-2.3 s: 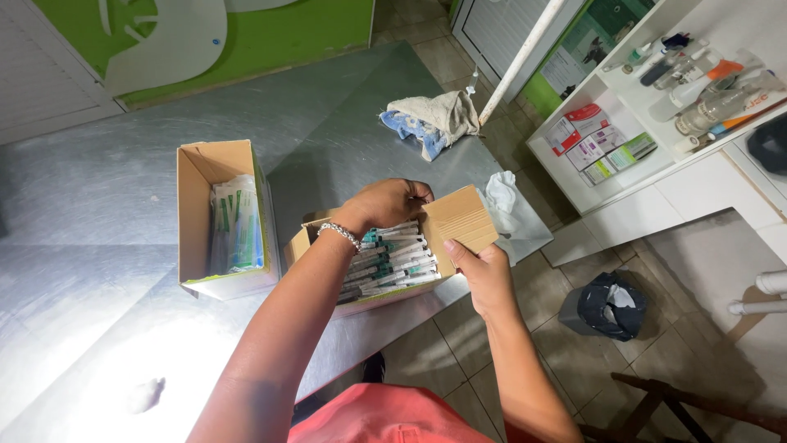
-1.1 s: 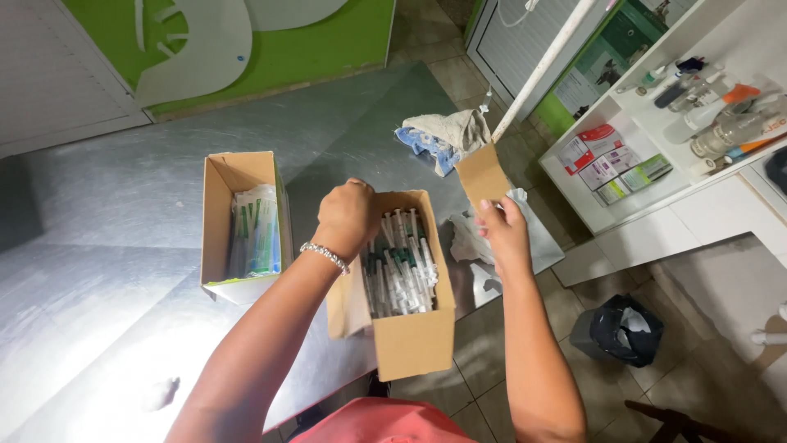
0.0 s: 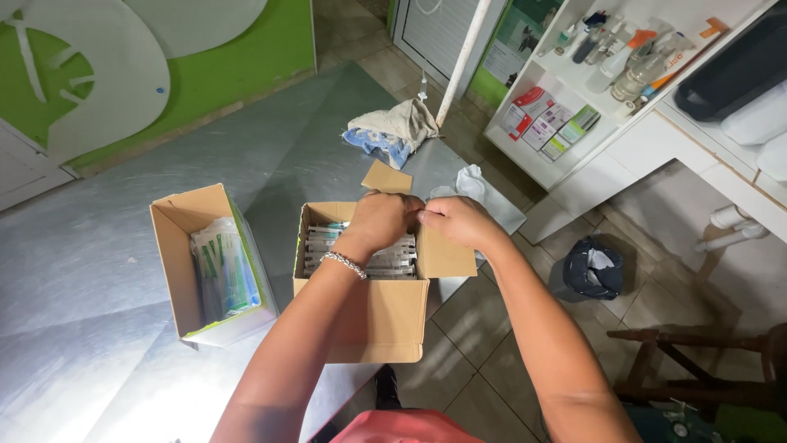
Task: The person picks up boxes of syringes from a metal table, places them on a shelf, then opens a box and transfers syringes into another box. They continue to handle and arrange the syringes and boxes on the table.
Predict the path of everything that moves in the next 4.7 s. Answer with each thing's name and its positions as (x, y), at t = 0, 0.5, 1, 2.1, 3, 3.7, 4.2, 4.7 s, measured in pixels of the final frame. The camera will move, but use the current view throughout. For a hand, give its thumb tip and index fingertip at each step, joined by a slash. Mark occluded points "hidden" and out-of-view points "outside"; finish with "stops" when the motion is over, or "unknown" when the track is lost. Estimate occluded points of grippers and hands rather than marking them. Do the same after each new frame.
cardboard flap: (445, 255) (447, 256) (442, 242) (443, 241) (438, 257) (445, 269) (452, 272) (514, 243)
right hand: (423, 220)/(430, 229) (420, 220)/(431, 225) (436, 240)/(435, 228) (424, 252)/(434, 231) (421, 258)/(431, 245) (423, 265)/(425, 257) (430, 272)/(431, 266) (478, 258)/(479, 256)

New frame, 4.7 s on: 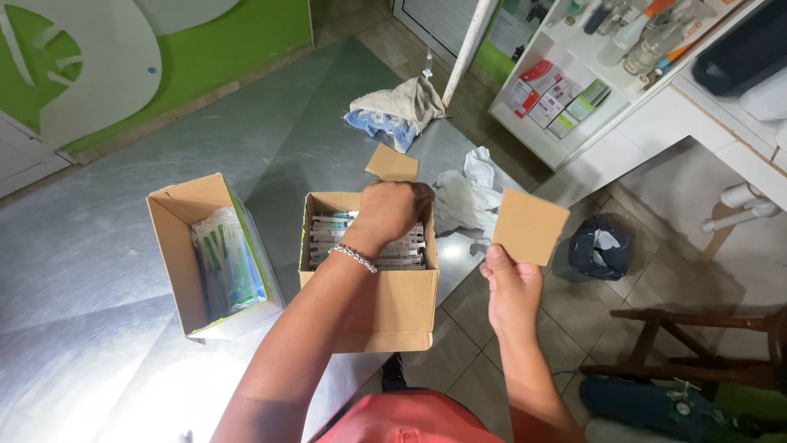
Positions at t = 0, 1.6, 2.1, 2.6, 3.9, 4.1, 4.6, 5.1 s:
open cardboard box of syringes: (369, 253) (363, 248) (359, 280) stops
left hand: (421, 204)/(428, 200) (426, 269)/(427, 262) outside outside outside/(670, 414) outside/(670, 423) outside/(743, 438) outside/(696, 413)

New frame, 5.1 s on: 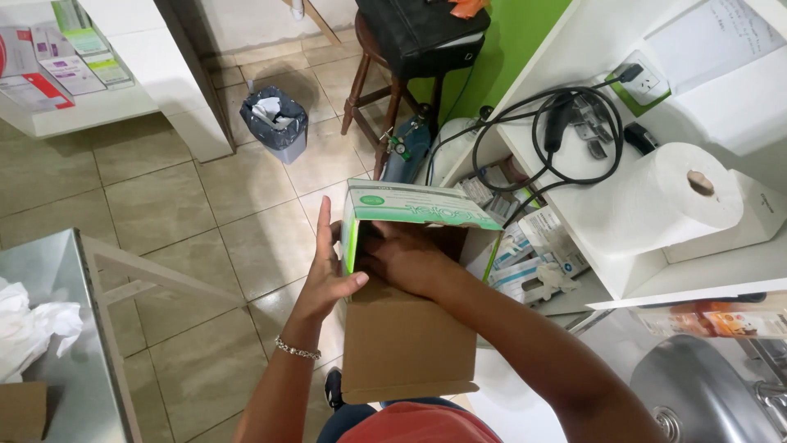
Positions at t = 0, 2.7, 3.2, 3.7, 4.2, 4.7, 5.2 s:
green and white Neojet box: (416, 246) outside hidden hidden hidden hidden hidden
left hand: (366, 280)/(324, 202) outside unknown
right hand: (357, 262)/(358, 243) outside outside outside outside outside outside

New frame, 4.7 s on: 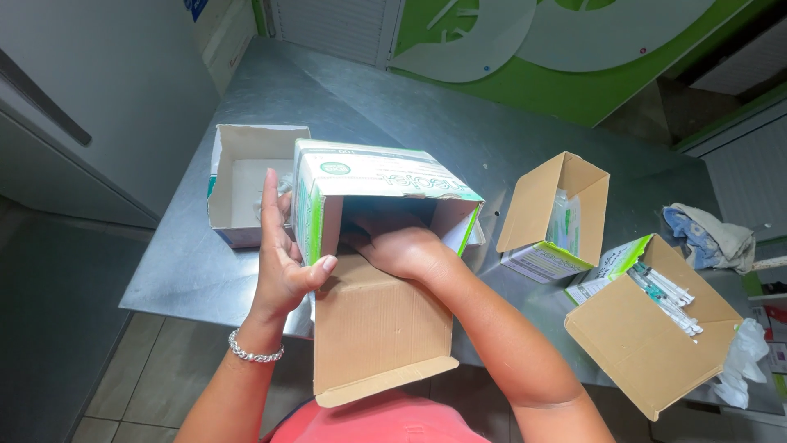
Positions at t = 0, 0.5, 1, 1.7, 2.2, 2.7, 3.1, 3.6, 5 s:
green and white Neojet box: (384, 215) (380, 215) (385, 214) (322, 129) (310, 111) (241, 79) (319, 126) (382, 151) (373, 148)
handful of green capped needles: hidden hidden hidden (459, 190) (450, 218) (444, 221) (444, 221) hidden hidden
left hand: (345, 265)/(272, 171) (345, 260)/(275, 167) (347, 258)/(278, 159) (275, 165)/(203, 93) (253, 143)/(200, 61) (178, 115)/(143, 50) (254, 158)/(210, 73) (355, 204)/(288, 88) (334, 178)/(286, 89)
right hand: (333, 234)/(347, 230) (339, 216)/(345, 211) (347, 233)/(361, 235) (459, 191)/(462, 216) (452, 219)/(465, 210) (358, 289)/(363, 290) (479, 210)/(483, 205) (351, 170)/(373, 169) (358, 188)/(374, 182)

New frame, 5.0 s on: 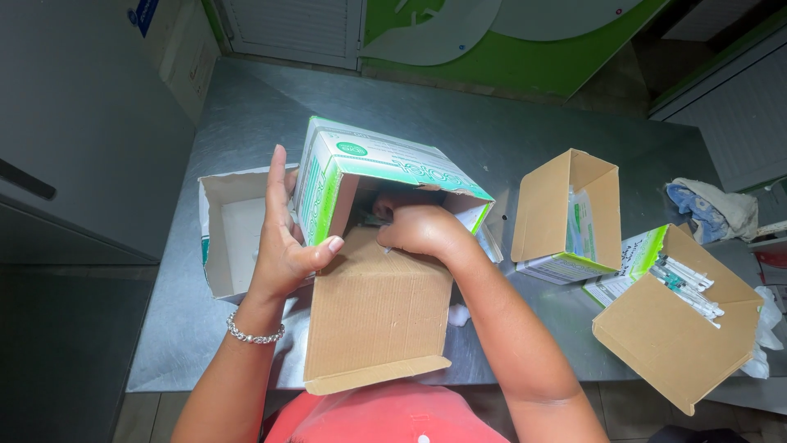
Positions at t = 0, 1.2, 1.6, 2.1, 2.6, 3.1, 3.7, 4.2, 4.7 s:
green and white Neojet box: (387, 203) (332, 181) (369, 197) stops
left hand: (353, 249)/(280, 147) (277, 223)/(208, 144) (330, 247)/(249, 149) (348, 253)/(265, 140) (340, 252)/(257, 140) (356, 263)/(256, 137) (334, 255)/(256, 140) (333, 252)/(257, 143) (326, 248)/(254, 145)
right hand: (372, 238)/(384, 220) (472, 241)/(478, 214) (395, 234)/(373, 210) (373, 223)/(380, 224) (360, 204)/(358, 194) (371, 211)/(381, 202) (356, 201)/(368, 204) (345, 200)/(369, 207) (343, 224)/(359, 227)

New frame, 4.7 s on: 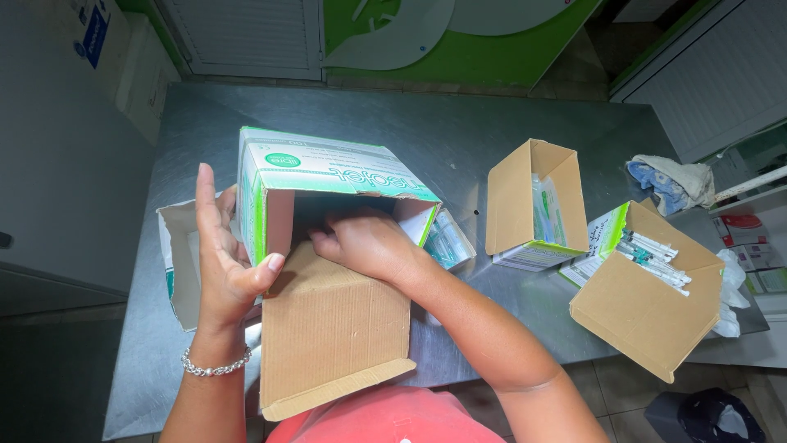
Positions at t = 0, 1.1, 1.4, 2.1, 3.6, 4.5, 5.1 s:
green and white Neojet box: (334, 207) (290, 182) (286, 178) (312, 194) (368, 190) (362, 195) (292, 172)
left hand: (289, 265)/(205, 169) (248, 235)/(147, 159) (244, 237)/(144, 159) (274, 255)/(176, 170) (350, 245)/(255, 154) (347, 251)/(249, 159) (266, 235)/(147, 155)
right hand: (308, 238)/(328, 238) (468, 198)/(462, 203) (467, 209)/(458, 210) (436, 227)/(413, 225) (372, 206)/(367, 195) (372, 230)/(373, 231) (438, 239)/(434, 221)

